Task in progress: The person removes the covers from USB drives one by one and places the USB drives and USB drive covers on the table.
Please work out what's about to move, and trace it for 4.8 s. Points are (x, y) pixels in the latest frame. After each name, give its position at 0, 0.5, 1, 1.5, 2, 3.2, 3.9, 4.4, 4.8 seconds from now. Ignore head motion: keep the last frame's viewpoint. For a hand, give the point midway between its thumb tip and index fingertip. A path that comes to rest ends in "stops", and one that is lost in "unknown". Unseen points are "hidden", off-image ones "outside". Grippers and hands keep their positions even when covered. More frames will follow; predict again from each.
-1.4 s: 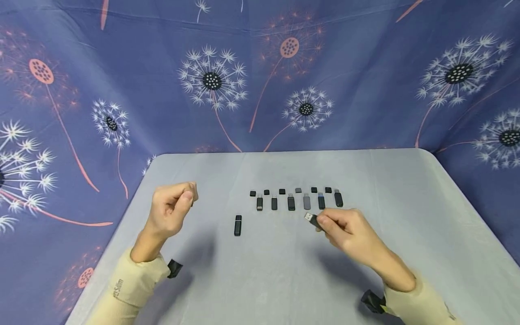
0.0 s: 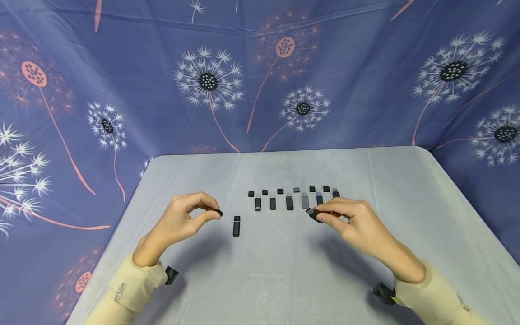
dark gray USB drive: (314, 215) (306, 208) (291, 197) (279, 186) (265, 186) (247, 197) (241, 204) stops
small black USB cap: (219, 212) (218, 205) (226, 199) (231, 194) (233, 191) (231, 195) (232, 197) (231, 200) (231, 201)
left hand: (223, 217) (222, 207) (230, 199) (236, 194) (238, 190) (237, 195) (237, 196) stops
right hand: (321, 216) (313, 210) (296, 198) (284, 186) (271, 185) (253, 196) (246, 202) stops

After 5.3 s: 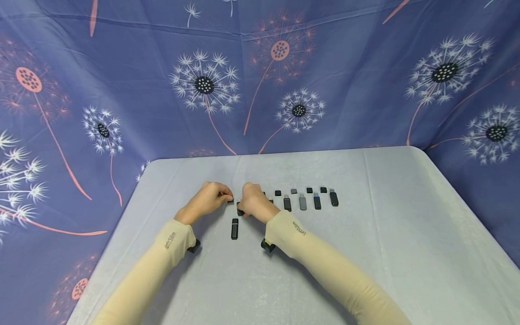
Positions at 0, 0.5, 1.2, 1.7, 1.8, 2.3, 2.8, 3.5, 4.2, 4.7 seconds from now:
left hand: (237, 199) (239, 197) (237, 201) (241, 218) (241, 222) (234, 232) (231, 228) (231, 224) (236, 221) (238, 222)
right hand: (246, 207) (246, 210) (263, 213) (278, 229) (282, 232) (292, 249) (276, 257) (253, 241) (245, 239) (240, 234)

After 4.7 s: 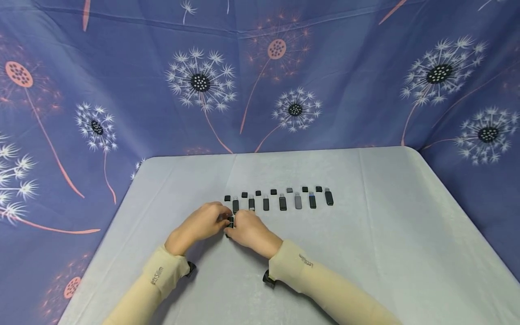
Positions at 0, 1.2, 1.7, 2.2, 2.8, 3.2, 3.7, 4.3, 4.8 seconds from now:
black USB drive with silver band: (230, 229) (232, 227) (244, 218) (263, 220) (279, 228) (281, 231) (286, 230) (287, 233) (284, 236)
glossy black USB cap: (231, 219) (229, 220) (238, 213) (252, 216) (266, 225) (267, 229) (272, 228) (273, 230) (270, 234)
left hand: (234, 221) (233, 223) (244, 216) (261, 220) (275, 230) (277, 233) (280, 234) (282, 237) (279, 242)
right hand: (236, 233) (236, 235) (244, 228) (258, 228) (271, 234) (273, 238) (277, 237) (280, 240) (277, 246)

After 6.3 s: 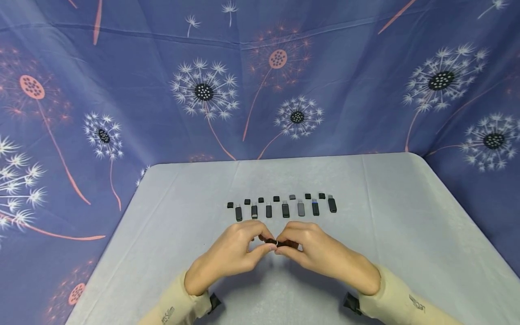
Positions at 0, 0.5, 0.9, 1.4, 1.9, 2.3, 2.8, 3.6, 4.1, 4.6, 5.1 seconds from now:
black USB drive with silver band: (285, 244) (287, 246) (291, 243) (290, 246) (318, 238) (318, 235) (318, 231) (280, 216) (259, 211) (250, 206) (236, 210)
glossy black USB cap: (272, 241) (274, 243) (278, 239) (276, 243) (240, 221) (256, 243) (248, 242) (226, 223) (219, 215) (219, 207) (215, 207)
left hand: (280, 248) (280, 249) (284, 246) (287, 251) (256, 232) (267, 246) (253, 246) (232, 224) (225, 214) (224, 207) (220, 206)
right hand: (280, 253) (284, 254) (290, 253) (289, 257) (321, 249) (321, 241) (322, 233) (285, 216) (263, 210) (253, 204) (239, 207)

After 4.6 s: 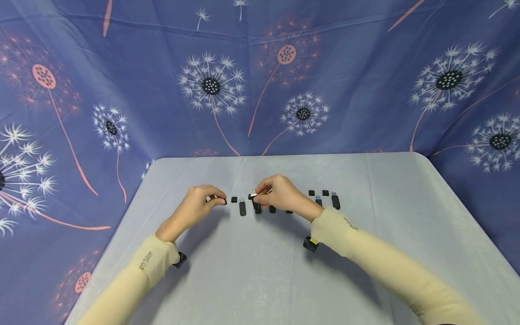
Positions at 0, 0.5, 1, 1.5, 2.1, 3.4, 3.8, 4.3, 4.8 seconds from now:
black USB drive with silver band: (255, 201) (241, 205) (229, 208) stops
right hand: (258, 200) (244, 202) (232, 207) (229, 209) (231, 205) (238, 217) (254, 223) (264, 227) unknown

